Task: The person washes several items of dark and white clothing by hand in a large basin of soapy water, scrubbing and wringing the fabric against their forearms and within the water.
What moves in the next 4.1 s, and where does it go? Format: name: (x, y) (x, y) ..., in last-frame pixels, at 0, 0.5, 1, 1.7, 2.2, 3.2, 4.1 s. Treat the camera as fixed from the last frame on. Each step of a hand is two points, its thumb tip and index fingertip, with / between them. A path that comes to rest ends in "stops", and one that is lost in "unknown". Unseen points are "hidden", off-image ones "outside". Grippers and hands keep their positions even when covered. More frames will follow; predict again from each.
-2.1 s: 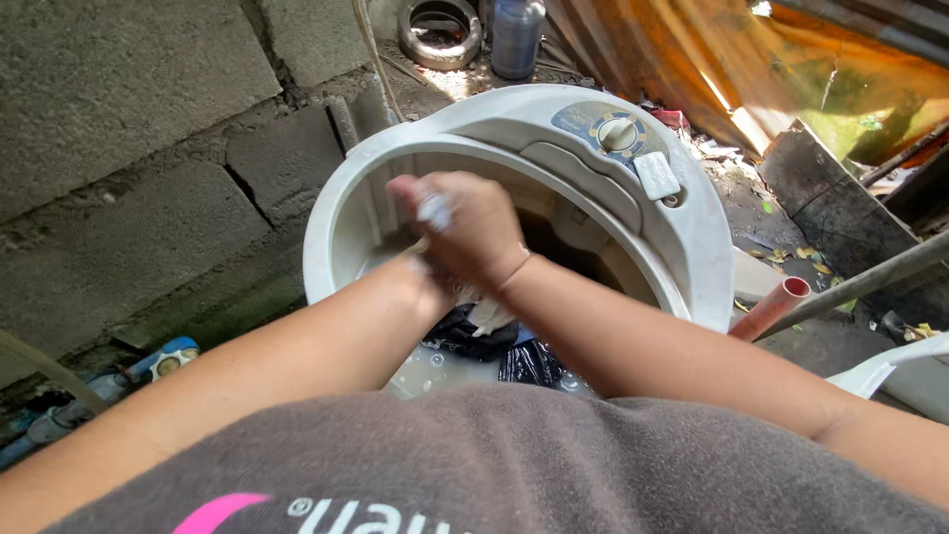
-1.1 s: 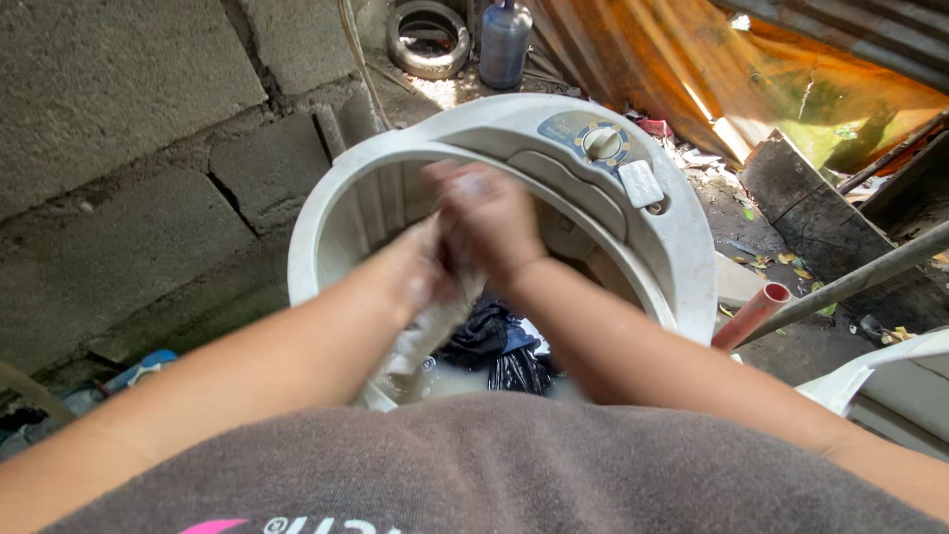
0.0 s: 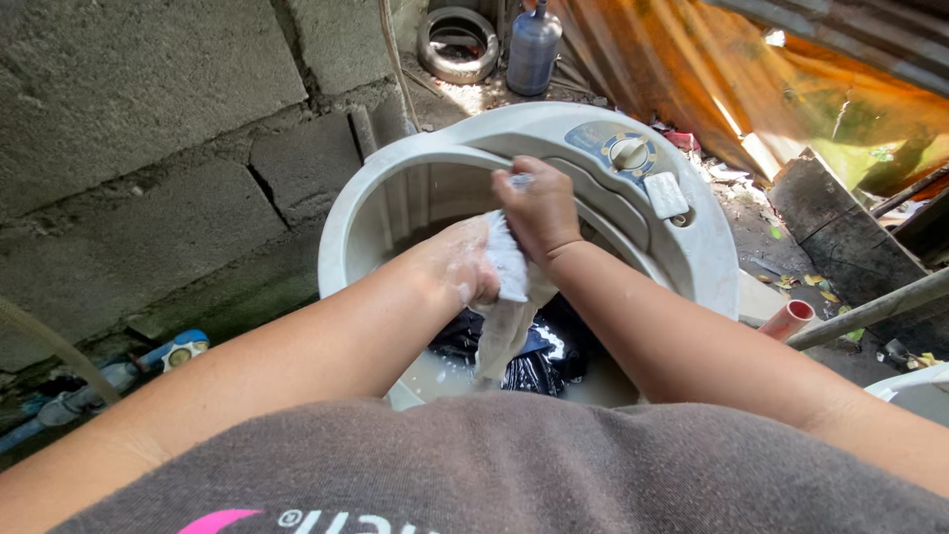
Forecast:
white shorts: (506, 285) (468, 250) (504, 314) (457, 222) (487, 288) (498, 283) (507, 177)
left hand: (499, 197)/(519, 211) (393, 160)/(420, 167) (491, 183)/(520, 192) (483, 200)/(524, 211) (462, 192)/(486, 199) (505, 278)/(494, 292) (445, 62)/(519, 131)
right hand: (473, 170)/(484, 182) (529, 211)/(528, 215) (452, 188)/(470, 202) (441, 181)/(448, 210) (478, 250)/(497, 231) (520, 223)/(521, 225) (558, 201)/(531, 207)

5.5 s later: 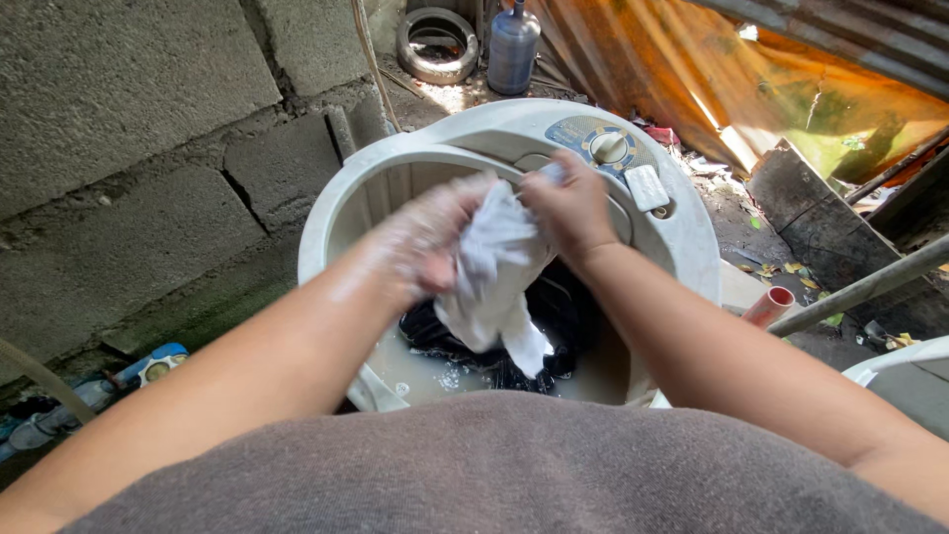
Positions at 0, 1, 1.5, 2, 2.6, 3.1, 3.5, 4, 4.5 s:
white shorts: (494, 267) (483, 205) (523, 312) (502, 325) (496, 326) (510, 297) (514, 316) (471, 278) (519, 321)
left hand: (494, 176)/(516, 196) (381, 59)/(518, 114) (499, 146)/(570, 176) (499, 170)/(552, 206) (501, 169)/(552, 196) (511, 182)/(557, 211) (525, 184)/(566, 216) (481, 159)/(524, 183) (509, 184)/(545, 206)
right hand: (526, 176)/(539, 174) (569, 207)/(562, 208) (440, 171)/(461, 173) (451, 219)/(485, 198) (435, 192)/(455, 202) (482, 169)/(515, 180) (481, 176)/(507, 193) (452, 182)/(463, 193) (418, 198)/(458, 210)

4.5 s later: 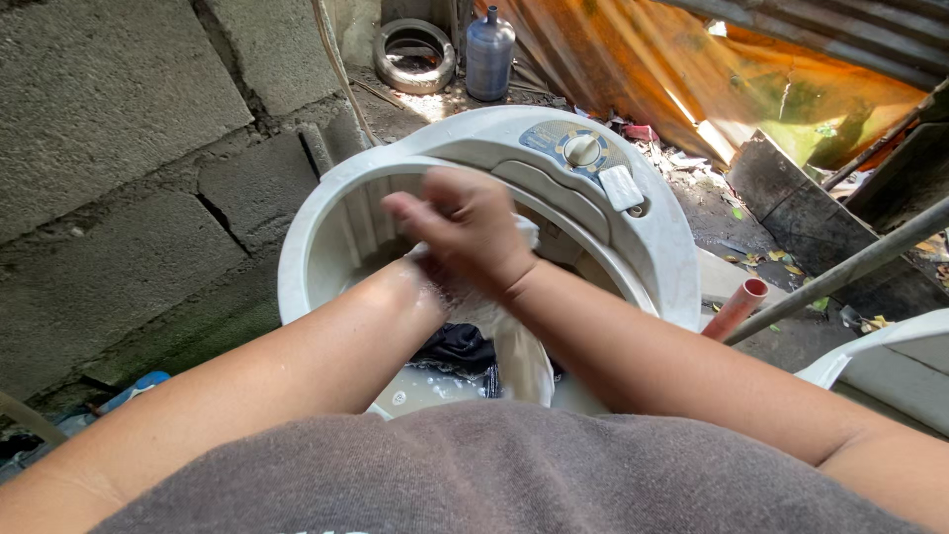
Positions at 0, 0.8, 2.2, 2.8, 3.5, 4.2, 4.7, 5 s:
white shorts: (504, 329) (491, 297) (464, 309) (480, 278) (514, 302) (483, 216) (458, 208) (466, 319)
left hand: (490, 194)/(527, 214) (496, 201)/(525, 221) (461, 196)/(494, 201) (498, 162)/(509, 189) (525, 220)/(538, 256) (391, 63)/(488, 135) (309, 80)/(450, 131) (416, 169)/(499, 186)
right hand: (397, 212)/(438, 222) (450, 166)/(476, 194) (394, 201)/(421, 215) (501, 168)/(482, 171) (476, 136)/(489, 148) (550, 159)/(499, 174) (623, 130)/(583, 128) (407, 189)/(420, 191)

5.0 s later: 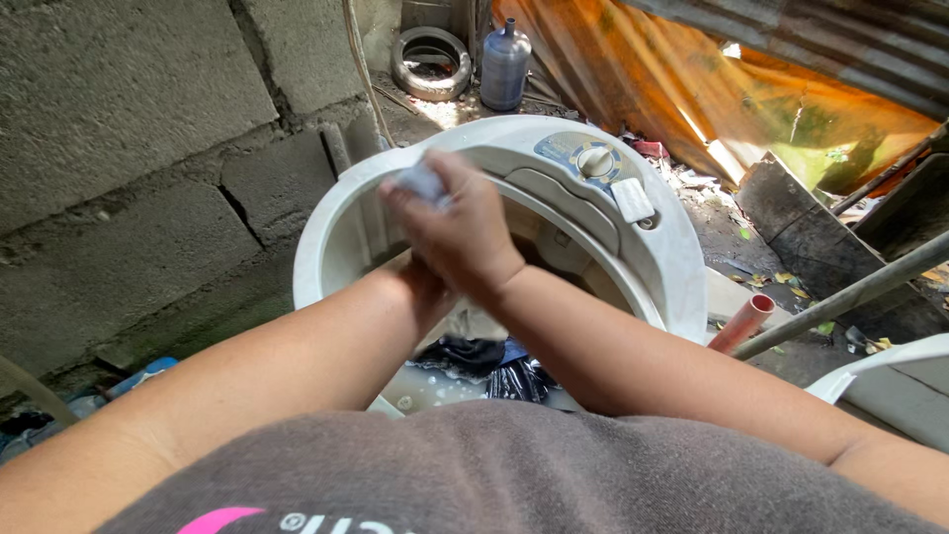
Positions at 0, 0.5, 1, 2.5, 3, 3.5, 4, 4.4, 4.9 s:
white shorts: (470, 314) (483, 295) (478, 290) (466, 306) (488, 255) (517, 225) (490, 264) (483, 294) (474, 288)
left hand: (424, 163)/(505, 184) (437, 160)/(508, 179) (468, 177)/(523, 186) (488, 178)/(520, 190) (466, 159)/(485, 185) (370, 57)/(506, 114) (428, 160)/(475, 169) (497, 199)/(525, 215) (442, 198)/(455, 208)
right hand: (416, 182)/(429, 185) (445, 227)/(456, 185) (426, 195)/(449, 201) (413, 214)/(432, 231) (521, 165)/(517, 187) (534, 201)/(520, 200) (454, 206)/(452, 175) (450, 224)/(464, 214) (516, 202)/(505, 218)

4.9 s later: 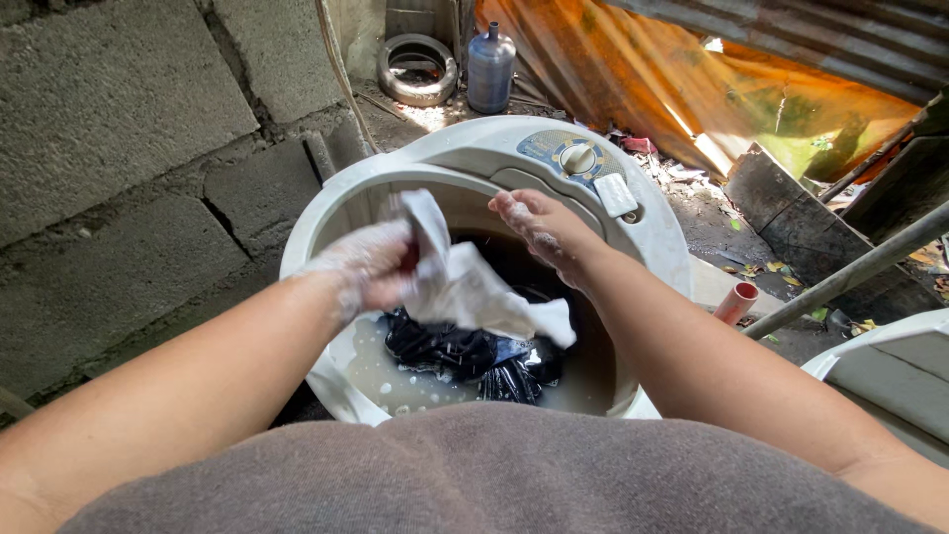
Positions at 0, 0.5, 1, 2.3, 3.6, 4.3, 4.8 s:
white shorts: (463, 282) (375, 138) (434, 206) (488, 253) (484, 261) (473, 198) (516, 333)
left hand: (426, 192)/(440, 202) (294, 47)/(401, 75) (351, 131)/(438, 150) (460, 161)/(486, 190) (506, 132)/(503, 182) (358, 55)/(401, 101) (467, 172)/(493, 175)
right hand: (500, 193)/(491, 210) (515, 202)/(502, 201) (534, 159)/(520, 154) (519, 199)/(526, 203) (515, 153)/(495, 168) (579, 84)/(578, 84) (442, 166)/(471, 182)

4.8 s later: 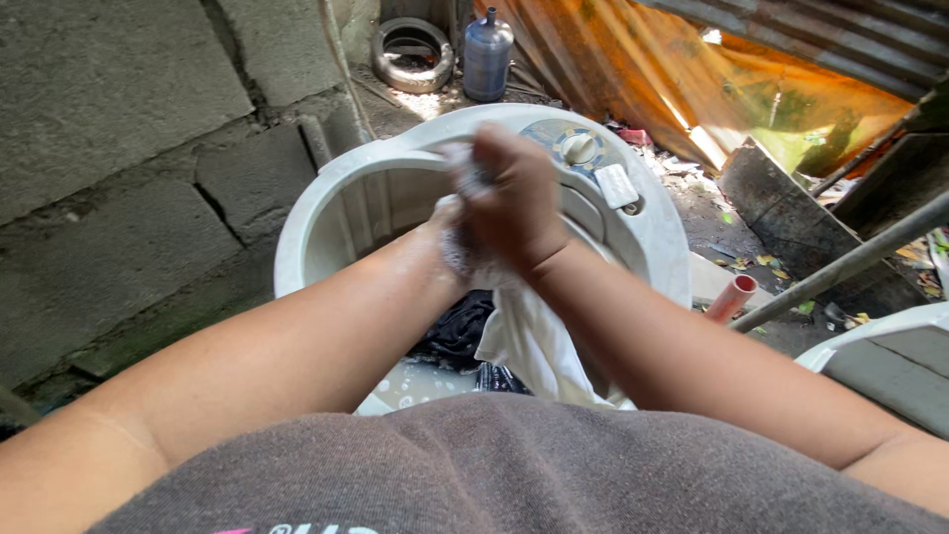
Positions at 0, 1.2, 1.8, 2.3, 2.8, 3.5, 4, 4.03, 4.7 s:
white shorts: (519, 326) (499, 207) (436, 216) (482, 190) (481, 261) (180, 392) hidden hidden hidden
black garment: (455, 331) (455, 331) (455, 331) (455, 331) (455, 331) (421, 292) (357, 312) (356, 306) (461, 360)
left hand: (471, 165)/(497, 169) (502, 185)/(503, 151) (403, 146)/(492, 176) (462, 127)/(467, 128) (495, 222)/(495, 205) (177, 334)/(151, 355) (288, 260)/(288, 250) (312, 258)/(308, 244) (490, 340)/(472, 349)
right hand: (450, 157)/(478, 173) (500, 184)/(465, 196) (425, 242)/(420, 197) (497, 136)/(466, 149) (448, 205)/(439, 225) (460, 316)/(481, 290) (402, 281)/(409, 278) (406, 265)/(413, 262) (523, 269)/(527, 263)

